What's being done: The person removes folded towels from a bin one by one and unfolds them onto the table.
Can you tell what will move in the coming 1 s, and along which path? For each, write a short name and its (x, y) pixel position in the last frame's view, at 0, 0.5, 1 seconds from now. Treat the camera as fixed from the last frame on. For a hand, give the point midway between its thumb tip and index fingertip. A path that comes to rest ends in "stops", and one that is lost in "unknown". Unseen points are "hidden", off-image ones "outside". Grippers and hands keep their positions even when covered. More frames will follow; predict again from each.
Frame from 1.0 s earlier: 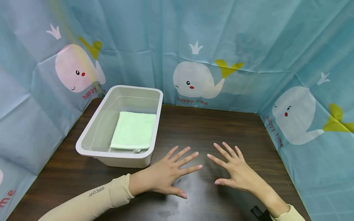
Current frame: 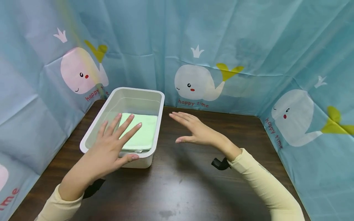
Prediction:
left hand: (135, 142) (106, 137) (96, 136)
right hand: (169, 129) (138, 105) (124, 95)

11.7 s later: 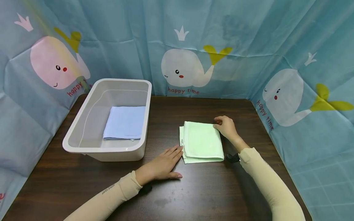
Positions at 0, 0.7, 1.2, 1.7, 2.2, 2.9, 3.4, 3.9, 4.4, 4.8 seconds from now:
right hand: (210, 123) (184, 144) (182, 153) (182, 151) (184, 149) (181, 151) (180, 151) (183, 149) (193, 143) (212, 138)

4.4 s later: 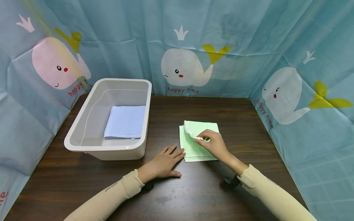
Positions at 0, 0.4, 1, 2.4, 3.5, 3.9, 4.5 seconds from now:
light green towel: (200, 141) (202, 141) (213, 141) (218, 141) stops
right hand: (192, 141) (212, 136) (239, 133) (256, 152) (244, 143) (236, 147) (214, 152)

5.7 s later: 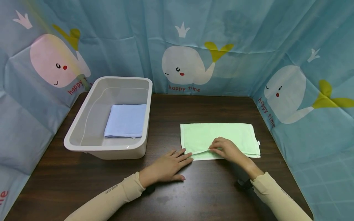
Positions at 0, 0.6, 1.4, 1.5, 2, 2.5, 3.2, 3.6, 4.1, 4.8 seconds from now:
light green towel: (218, 140) (218, 142) (216, 140) (215, 139) (213, 135) (212, 133) stops
right hand: (207, 152) (208, 142) (204, 126) (203, 122) (195, 108) (192, 101) (195, 104) (204, 108) (216, 127) (217, 134)

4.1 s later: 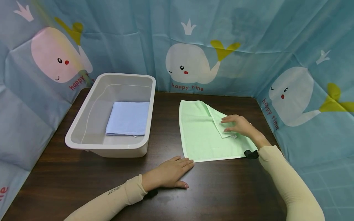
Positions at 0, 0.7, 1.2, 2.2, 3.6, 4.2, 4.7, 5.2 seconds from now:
right hand: (220, 127) (220, 135) (228, 119) (243, 97) (225, 112) (187, 108) (175, 107) (176, 108)

